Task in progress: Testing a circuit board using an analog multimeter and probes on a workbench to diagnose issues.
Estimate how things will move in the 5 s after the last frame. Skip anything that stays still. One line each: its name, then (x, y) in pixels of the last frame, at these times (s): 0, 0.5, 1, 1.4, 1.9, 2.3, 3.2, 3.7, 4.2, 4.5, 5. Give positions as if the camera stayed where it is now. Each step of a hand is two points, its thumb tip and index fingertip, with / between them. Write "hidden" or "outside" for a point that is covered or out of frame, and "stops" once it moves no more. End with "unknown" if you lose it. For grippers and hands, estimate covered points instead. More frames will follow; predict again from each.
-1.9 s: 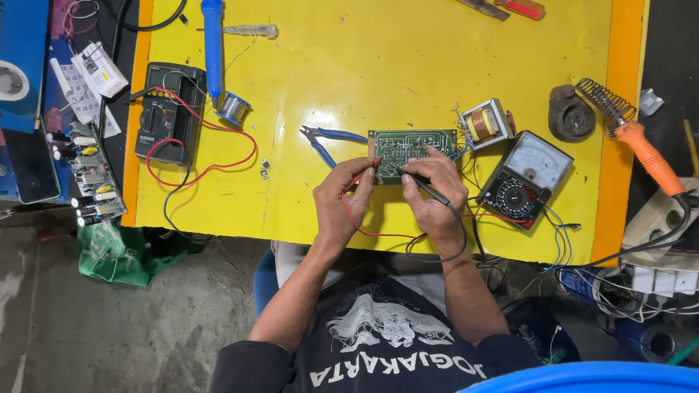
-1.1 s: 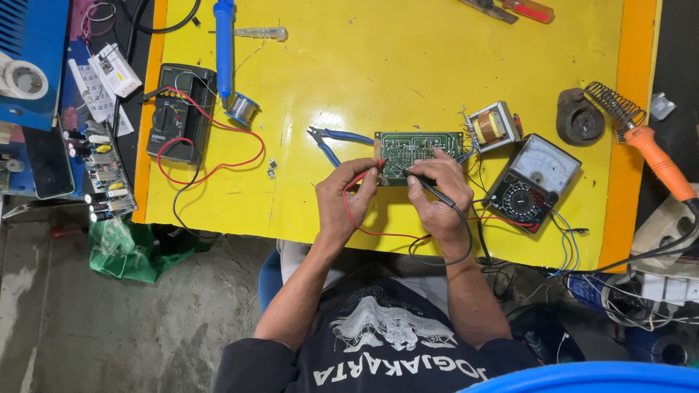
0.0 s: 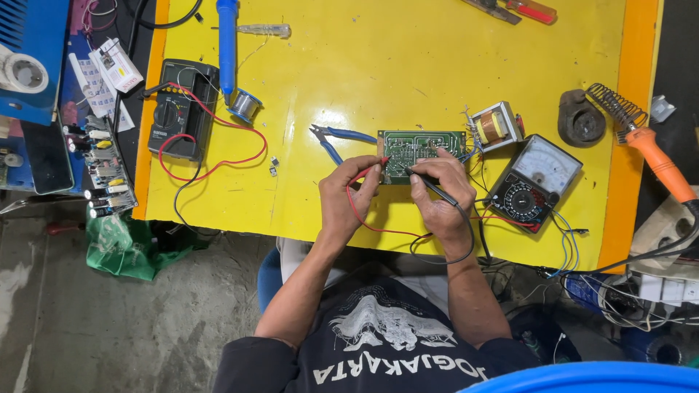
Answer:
red multimeter probe: (369, 170) (369, 170) (370, 170) (369, 170) (367, 170) (365, 171) (372, 173) (371, 171) (356, 174) (361, 183) (369, 163)
black multimeter probe: (438, 190) (439, 190) (440, 190) (439, 189) (437, 189) (436, 188) (437, 189) (437, 189) (460, 187) (447, 169) (446, 157)
left hand: (379, 169)/(380, 160) (379, 170)/(380, 160) (379, 170)/(380, 160) (379, 170)/(380, 160) (378, 169)/(379, 159) (376, 168)/(378, 160) (378, 172)/(381, 163) (379, 172)/(382, 163) (365, 171)/(368, 161) (375, 177)/(375, 163) (387, 155)/(387, 141)
right hand: (412, 173)/(415, 171) (414, 174)/(416, 171) (414, 173)/(417, 170) (411, 174)/(415, 170) (409, 174)/(413, 170) (410, 175)/(414, 170) (410, 175)/(415, 170) (410, 175)/(414, 170) (442, 169)/(443, 154) (408, 184)/(428, 136) (407, 171)/(441, 125)

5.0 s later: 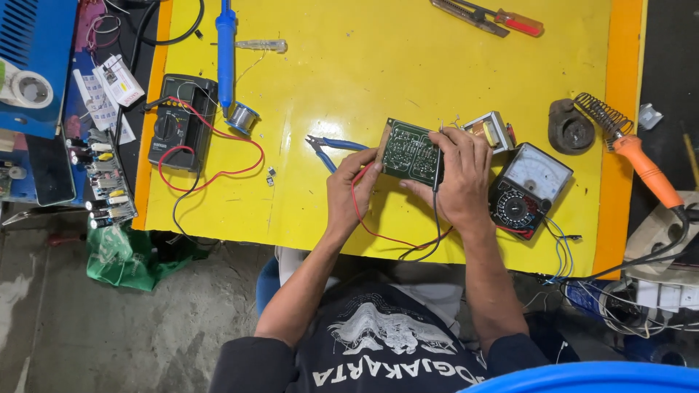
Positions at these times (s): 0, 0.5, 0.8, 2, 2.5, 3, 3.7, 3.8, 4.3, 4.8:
red multimeter probe: (363, 172) (363, 168) (361, 164) (355, 135) (363, 135) stops
black multimeter probe: (438, 166) (439, 164) (438, 165) (440, 167) (440, 167) (440, 166) (445, 188) (435, 192) (420, 199) (421, 197)
left hand: (381, 165)/(380, 151) (381, 160)/(382, 146) (374, 160)/(371, 143) (368, 135)/(364, 125) (384, 137)/(383, 134) stops
right hand: (400, 179)/(432, 135) (400, 177)/(435, 134) (399, 178)/(435, 134) (400, 180)/(436, 134) (401, 179)/(436, 135) (400, 179)/(436, 134) (428, 170)/(434, 152) (421, 174)/(427, 160) (404, 180)/(407, 172) (405, 178)/(408, 171)

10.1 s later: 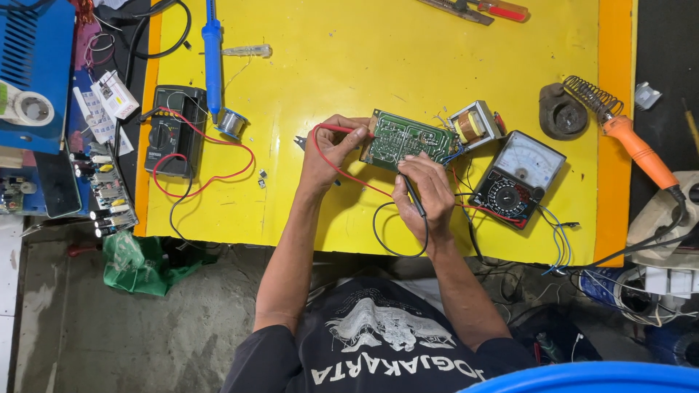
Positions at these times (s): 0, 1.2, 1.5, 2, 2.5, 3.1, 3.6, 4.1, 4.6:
right hand: (399, 175)/(398, 169) (398, 175)/(397, 169) (398, 176)/(398, 170) (399, 176)/(398, 169) (398, 174)/(398, 166) (395, 170)/(396, 164) (395, 170)/(397, 164) (389, 165)/(391, 159) (391, 165)/(395, 157)

